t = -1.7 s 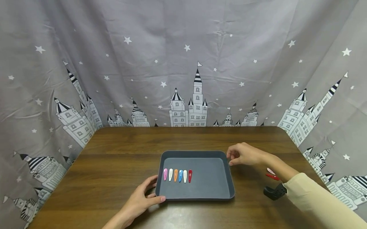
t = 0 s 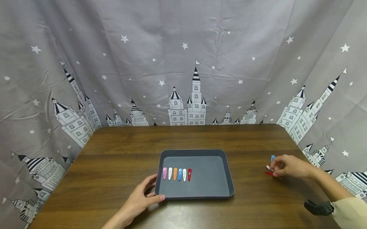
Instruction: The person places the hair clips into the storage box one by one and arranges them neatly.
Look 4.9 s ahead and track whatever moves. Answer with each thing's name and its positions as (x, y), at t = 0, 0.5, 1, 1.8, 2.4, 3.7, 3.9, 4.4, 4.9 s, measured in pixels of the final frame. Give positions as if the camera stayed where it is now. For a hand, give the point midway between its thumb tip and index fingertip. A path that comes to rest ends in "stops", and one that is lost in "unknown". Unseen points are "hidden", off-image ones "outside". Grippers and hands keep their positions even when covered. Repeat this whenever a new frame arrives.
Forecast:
red hair clip: (270, 173) (270, 172) (271, 173) (257, 164) (241, 161) (227, 156) (224, 158) (215, 161) (201, 166)
right hand: (265, 173) (266, 175) (266, 175) (251, 164) (235, 161) (221, 157) (217, 157) (208, 160) (194, 166)

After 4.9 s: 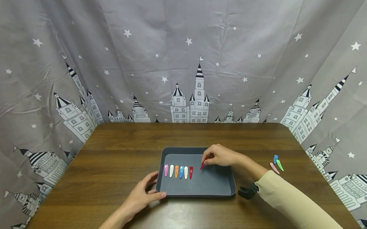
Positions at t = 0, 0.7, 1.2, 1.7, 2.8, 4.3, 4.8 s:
red hair clip: (203, 165) (196, 173) stops
right hand: (196, 164) (189, 171) (188, 170) (188, 168) (195, 165) (224, 156) (240, 156)

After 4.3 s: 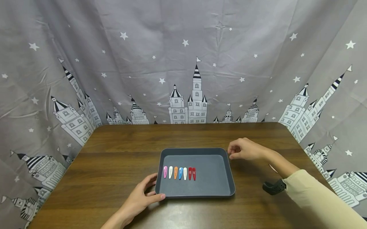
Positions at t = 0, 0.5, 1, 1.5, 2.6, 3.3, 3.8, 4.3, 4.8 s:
light pink hair clip: (273, 169) (273, 169) (273, 169) (271, 165) (270, 160) (261, 159) (246, 158) (232, 158) (222, 160)
right hand: (223, 156) (239, 156) (254, 159) (261, 165) (261, 159) (249, 154) (237, 154) (223, 155) (214, 156)

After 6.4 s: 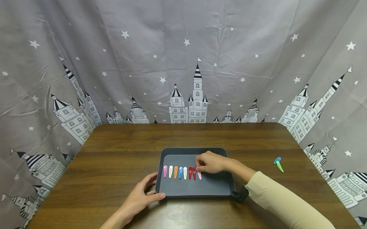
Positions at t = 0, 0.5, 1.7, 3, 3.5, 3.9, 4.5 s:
right hand: (191, 169) (191, 169) (202, 162) (244, 150) (261, 155) (271, 161) (273, 161)

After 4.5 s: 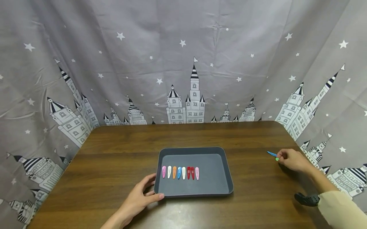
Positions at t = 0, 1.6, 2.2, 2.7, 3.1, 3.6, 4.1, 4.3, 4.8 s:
green hair clip: (278, 160) (258, 154) (243, 154) (222, 158) (208, 164) (202, 171) stops
right hand: (271, 159) (249, 152) (233, 153) (213, 155) (200, 161) (195, 168) stops

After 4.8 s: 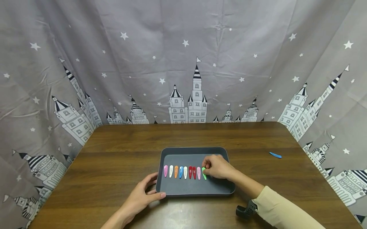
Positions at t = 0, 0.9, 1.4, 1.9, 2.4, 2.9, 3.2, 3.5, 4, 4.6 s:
blue hair clip: (276, 155) (276, 155) (276, 155) (276, 155) (276, 155) (276, 155) (275, 155) (276, 155) (272, 152) (262, 148)
right hand: (197, 170) (205, 158) (217, 154) (232, 147) (253, 144) (270, 151) (270, 155) (271, 156) (266, 153) (255, 148)

